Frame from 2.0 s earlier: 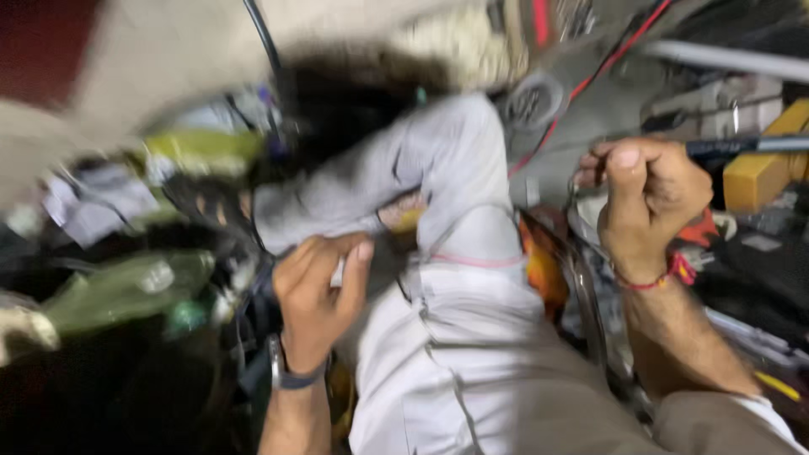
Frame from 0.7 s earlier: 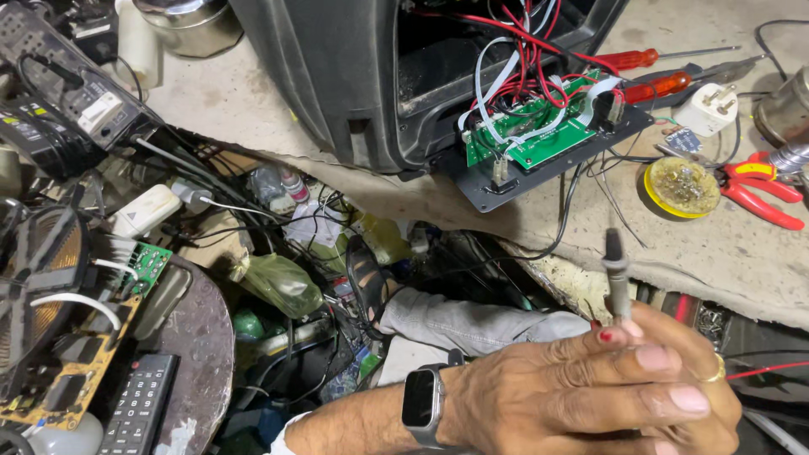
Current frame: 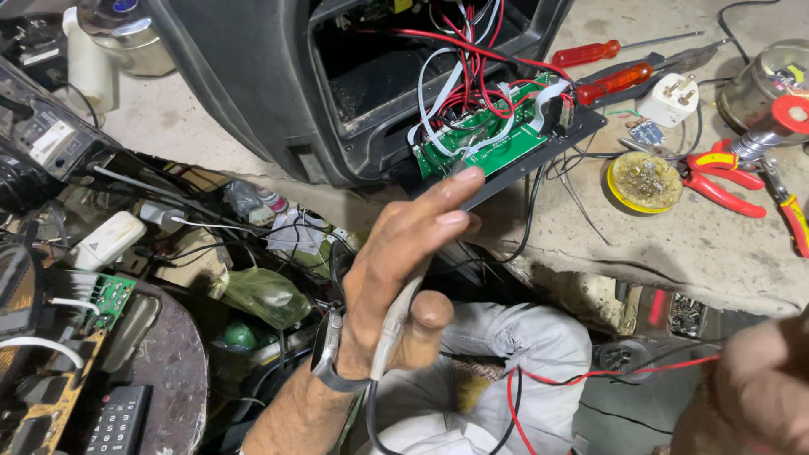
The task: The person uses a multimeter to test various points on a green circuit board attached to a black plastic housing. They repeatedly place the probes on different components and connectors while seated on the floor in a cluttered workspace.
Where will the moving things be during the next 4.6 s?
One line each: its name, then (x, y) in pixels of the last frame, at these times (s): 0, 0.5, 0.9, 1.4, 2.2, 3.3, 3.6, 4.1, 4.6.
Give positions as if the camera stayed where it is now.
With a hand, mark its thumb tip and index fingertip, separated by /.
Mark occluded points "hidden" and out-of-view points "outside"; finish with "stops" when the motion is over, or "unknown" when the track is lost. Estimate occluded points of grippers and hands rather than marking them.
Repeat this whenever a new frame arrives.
grey multimeter probe with black tip and lead: (404, 297) (413, 242) (428, 203) (437, 203) (436, 205) (437, 209) (434, 215) (365, 228) (332, 231)
grey multimeter probe with red tip and lead: hidden hidden (682, 74) (650, 126) (559, 198) (533, 187) (537, 191) (553, 192) (562, 187)
left hand: (434, 313)/(442, 218) (456, 231)/(424, 203) (471, 196)/(444, 163) (471, 190)/(452, 160) (466, 197)/(448, 169) (462, 205)/(444, 175) (456, 216)/(444, 184) (376, 246)/(358, 210) (328, 240)/(321, 216)
right hand: (729, 371)/(768, 338) (734, 70)/(712, 74) (731, 89)/(688, 111) (704, 123)/(661, 132) (537, 191)/(545, 169) (509, 186)/(515, 166) (511, 193)/(518, 165) (526, 195)/(535, 161) (538, 192)/(550, 156)

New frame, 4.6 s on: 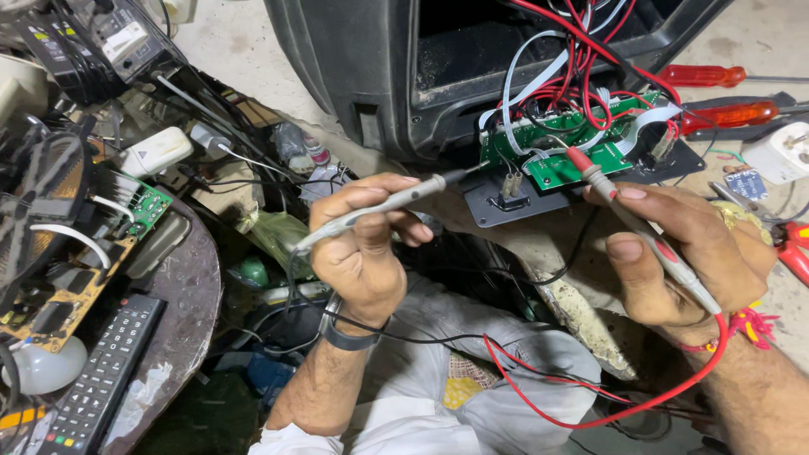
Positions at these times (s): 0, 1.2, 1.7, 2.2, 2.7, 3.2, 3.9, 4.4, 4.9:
grey multimeter probe with black tip and lead: (377, 211) (450, 237) (458, 237) (458, 238) (455, 239) stops
grey multimeter probe with red tip and lead: (642, 229) (638, 239) (615, 228) (612, 222) (610, 218) (612, 221) (608, 222) (572, 225) (581, 223)
left hand: (371, 220)/(369, 192) (482, 225)/(456, 208) (485, 225)/(460, 211) (484, 224)/(460, 211) (483, 225)/(460, 210) (478, 226)/(453, 213) (474, 230)/(449, 216) unknown
right hand: (611, 227)/(639, 190) (608, 231)/(627, 202) (595, 218)/(611, 199) (593, 210)/(602, 189) (592, 211)/(601, 190) (590, 213)/(609, 191) (584, 213)/(603, 193) (553, 248)/(572, 219) (566, 243)/(585, 215)

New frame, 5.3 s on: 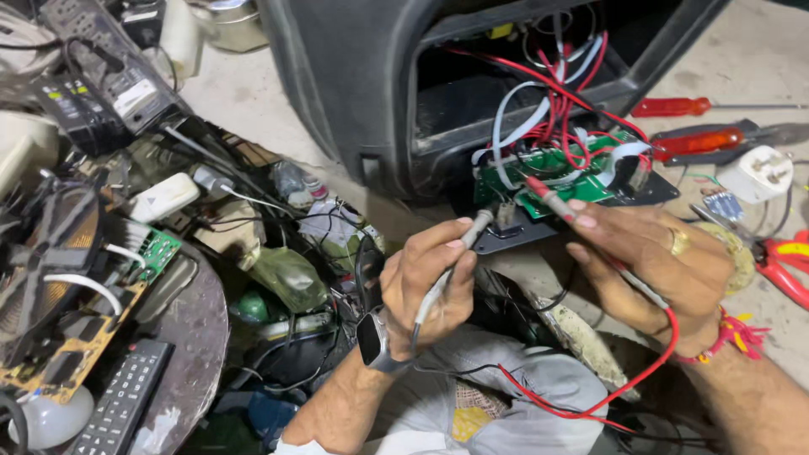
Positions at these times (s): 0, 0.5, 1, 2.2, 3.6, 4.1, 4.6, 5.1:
left hand: (472, 250)/(449, 242) (480, 250)/(450, 240) (477, 250)/(448, 239) (475, 248)/(451, 238) (457, 259)/(439, 248) (472, 249)/(449, 239) (469, 251)/(448, 241) (465, 251)/(446, 241)
right hand: (573, 239)/(584, 215) (570, 257)/(586, 229) (583, 245)/(595, 220) (573, 238)/(578, 218) (567, 253)/(577, 230) (571, 241)/(575, 222) (566, 244)/(573, 222) (562, 245)/(571, 221)

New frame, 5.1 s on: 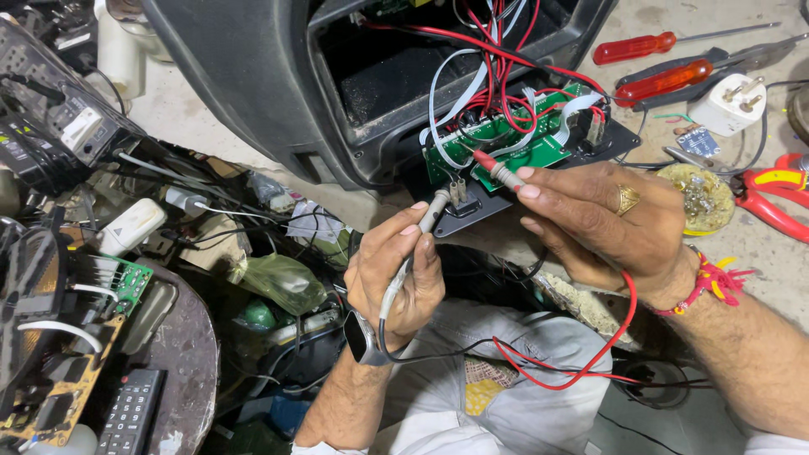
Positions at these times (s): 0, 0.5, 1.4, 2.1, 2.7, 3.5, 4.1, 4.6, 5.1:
grey multimeter probe with red tip and lead: (546, 209) (546, 207) (548, 204) (547, 206) (570, 222) (803, 184) (709, 119) (722, 113) (718, 116)
right hand: (527, 213)/(526, 187) (527, 212)/(529, 186) (532, 206)/(525, 185) (528, 207)/(525, 188) (568, 223)/(585, 195) (684, 145)/(730, 118) (593, 152)/(662, 129) (597, 147)/(667, 128) (589, 151)/(668, 134)

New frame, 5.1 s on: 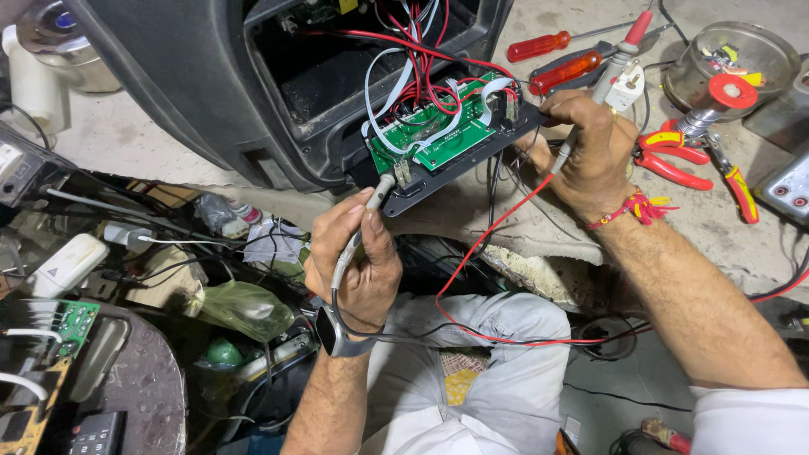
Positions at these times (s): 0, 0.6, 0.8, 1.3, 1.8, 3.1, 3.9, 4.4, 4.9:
grey multimeter probe with black tip and lead: (356, 235) (362, 230) (361, 229) (363, 230) (364, 230) (358, 232) (363, 230) (363, 230) (343, 245)
grey multimeter probe with red tip and lead: (600, 91) (612, 86) (622, 91) (593, 184) (558, 212) (588, 190) (483, 183) (480, 179) (471, 196)
left hand: (375, 211)/(354, 209) (379, 207)/(354, 204) (381, 208)/(355, 203) (382, 208)/(356, 204) (381, 208)/(357, 203) (374, 210)/(354, 205) (379, 210)/(355, 205) (380, 210)/(355, 204) (353, 224)/(338, 222)
right hand: (510, 133)/(567, 109) (518, 136)/(576, 110) (525, 147)/(578, 94) (564, 216)/(588, 155) (526, 198)/(543, 171) (560, 170)/(579, 147) (455, 173)/(460, 151) (450, 174)/(456, 148) (448, 185)/(453, 169)

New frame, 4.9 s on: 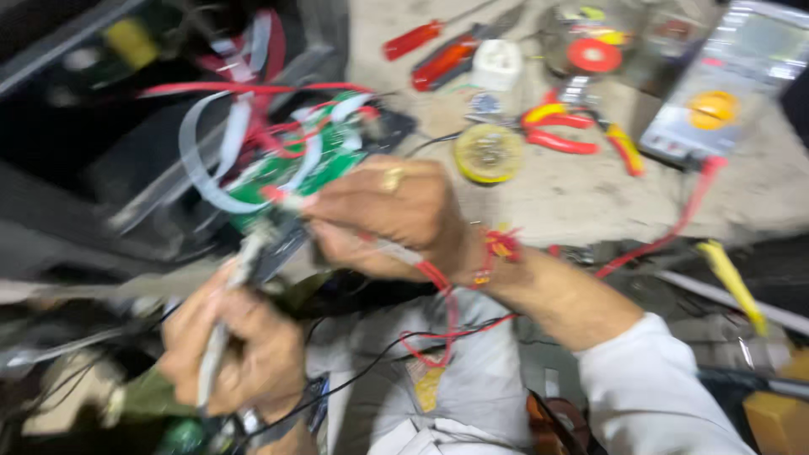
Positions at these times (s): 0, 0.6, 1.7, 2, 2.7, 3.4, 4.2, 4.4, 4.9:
grey multimeter probe with black tip and lead: (227, 316) (223, 274) (244, 296) (246, 296) (248, 298) (234, 289) (242, 299) (252, 302) (251, 299)
grey multimeter probe with red tip and lead: (348, 230) (338, 228) (359, 207) (358, 206) (356, 208) (392, 201) (361, 221) (360, 223) (423, 210)
left hand: (233, 289)/(214, 292) (212, 298)/(214, 279) (262, 267)/(220, 272) (265, 265)/(223, 272) (266, 266)/(223, 273) (259, 258)/(207, 267) (272, 273)/(217, 275) (280, 278)/(228, 277) (281, 278)/(219, 284)
right hand: (321, 223)/(315, 209) (320, 229)/(311, 208) (329, 202)/(324, 180) (328, 205)/(322, 182) (326, 204)/(316, 179) (374, 198)/(369, 174) (339, 213)/(333, 198) (340, 215)/(334, 200) (404, 219)/(408, 201)

